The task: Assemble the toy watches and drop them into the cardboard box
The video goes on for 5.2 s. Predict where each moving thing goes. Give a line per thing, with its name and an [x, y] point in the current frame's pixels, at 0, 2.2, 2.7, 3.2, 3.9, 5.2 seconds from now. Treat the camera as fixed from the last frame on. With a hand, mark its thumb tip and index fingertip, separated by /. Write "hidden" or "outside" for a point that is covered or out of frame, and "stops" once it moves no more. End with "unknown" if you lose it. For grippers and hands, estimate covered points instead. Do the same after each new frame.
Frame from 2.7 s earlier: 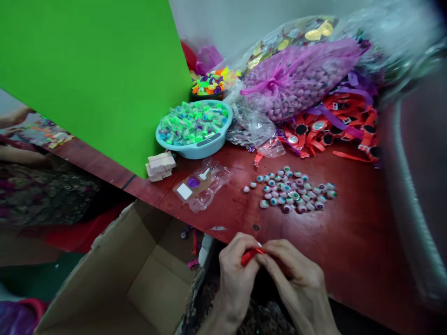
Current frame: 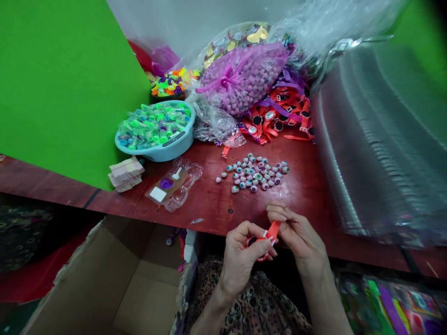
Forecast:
orange-red toy watch: [302, 138] [298, 131] [300, 126] [319, 86] [234, 214] [255, 213]
right hand: [277, 211]/[288, 206] [282, 143]/[288, 136] [285, 137]/[291, 133] [336, 65]/[321, 82] [280, 209]/[279, 191] [294, 206]/[291, 203]

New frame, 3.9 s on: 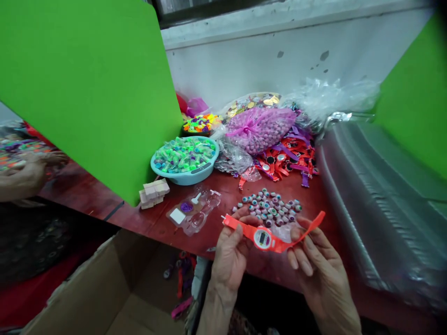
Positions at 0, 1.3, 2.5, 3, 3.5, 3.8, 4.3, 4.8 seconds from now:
orange-red toy watch: [264, 239] [277, 242] [265, 262] [268, 270] [287, 270] [288, 266] [285, 261] [285, 254]
left hand: [244, 224]/[244, 212] [257, 236]/[253, 225] [263, 248]/[275, 250] [264, 258]/[279, 259] [295, 284]/[291, 266] [301, 273]/[291, 269] [294, 264]/[285, 267] [292, 254]/[286, 259]
right hand: [305, 239]/[302, 225] [313, 242]/[310, 240] [261, 252]/[269, 258] [277, 256]/[277, 254] [299, 242]/[312, 241] [301, 241]/[312, 241] [298, 238]/[310, 237] [301, 230]/[314, 227]

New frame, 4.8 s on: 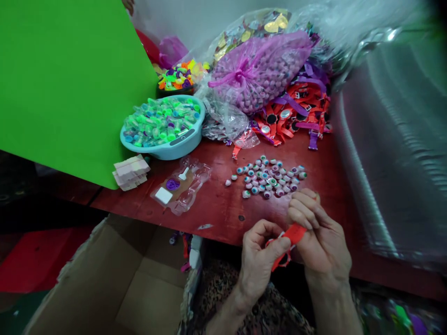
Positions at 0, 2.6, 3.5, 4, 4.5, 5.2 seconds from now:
orange-red toy watch with black face: hidden [287, 161] [242, 226] [244, 246] [250, 245] [247, 252]
left hand: [293, 239]/[284, 240] [230, 261]/[240, 246] [219, 216]/[220, 219] [231, 222]/[242, 208] [240, 229]/[248, 209] [232, 235]/[242, 217]
right hand: [307, 210]/[324, 205] [287, 152]/[293, 151] [278, 223]/[289, 197] [252, 257]/[249, 235] [254, 249]/[250, 246] [254, 246]/[254, 260]

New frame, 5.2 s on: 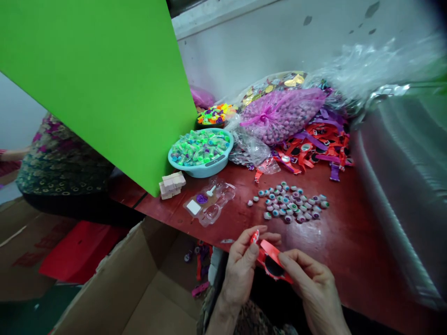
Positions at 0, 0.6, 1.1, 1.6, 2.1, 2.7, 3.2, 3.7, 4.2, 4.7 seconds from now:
orange-red toy watch with black face: [271, 260] [273, 260] [274, 261] [278, 260] [285, 260] [277, 258] [272, 258] [273, 256] [268, 256] [267, 256]
left hand: [258, 240]/[266, 229] [259, 237]/[268, 232] [259, 236]/[269, 238] [261, 236]/[261, 225] [280, 260]/[273, 232] [254, 231]/[260, 228] [253, 233]/[260, 239] [264, 240]/[265, 241] [271, 255]/[279, 253] [273, 256]/[267, 246]
right hand: [277, 254]/[277, 271] [279, 252]/[278, 268] [279, 252]/[279, 269] [284, 251]/[283, 266] [294, 247]/[295, 260] [277, 257]/[279, 262] [271, 254]/[269, 260] [270, 252]/[268, 256] [269, 255]/[262, 240] [284, 244]/[275, 242]

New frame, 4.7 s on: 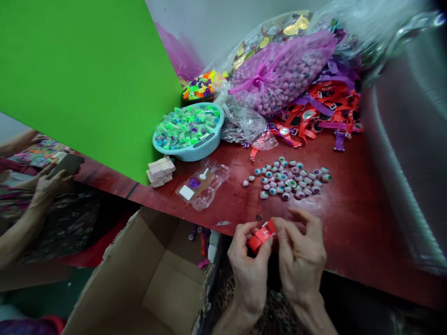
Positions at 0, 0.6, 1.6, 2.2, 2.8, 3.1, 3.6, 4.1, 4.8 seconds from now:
orange-red toy watch with black face: [261, 238] [286, 244] [286, 240] [294, 244] [323, 271] [310, 273] [313, 275] [313, 272] [298, 266]
left hand: [268, 238]/[262, 228] [282, 248]/[282, 238] [285, 238]/[281, 245] [289, 243]/[277, 227] [310, 263]/[297, 243] [310, 266]/[287, 239] [321, 268]/[299, 251] [304, 252]/[305, 255] [306, 280]/[303, 258]
right hand: [279, 226]/[270, 224] [296, 215]/[298, 219] [299, 213]/[303, 226] [313, 218]/[298, 240] [366, 239]/[333, 264] [338, 233]/[315, 256] [339, 220]/[319, 240] [337, 217]/[317, 231] [323, 214]/[308, 224]

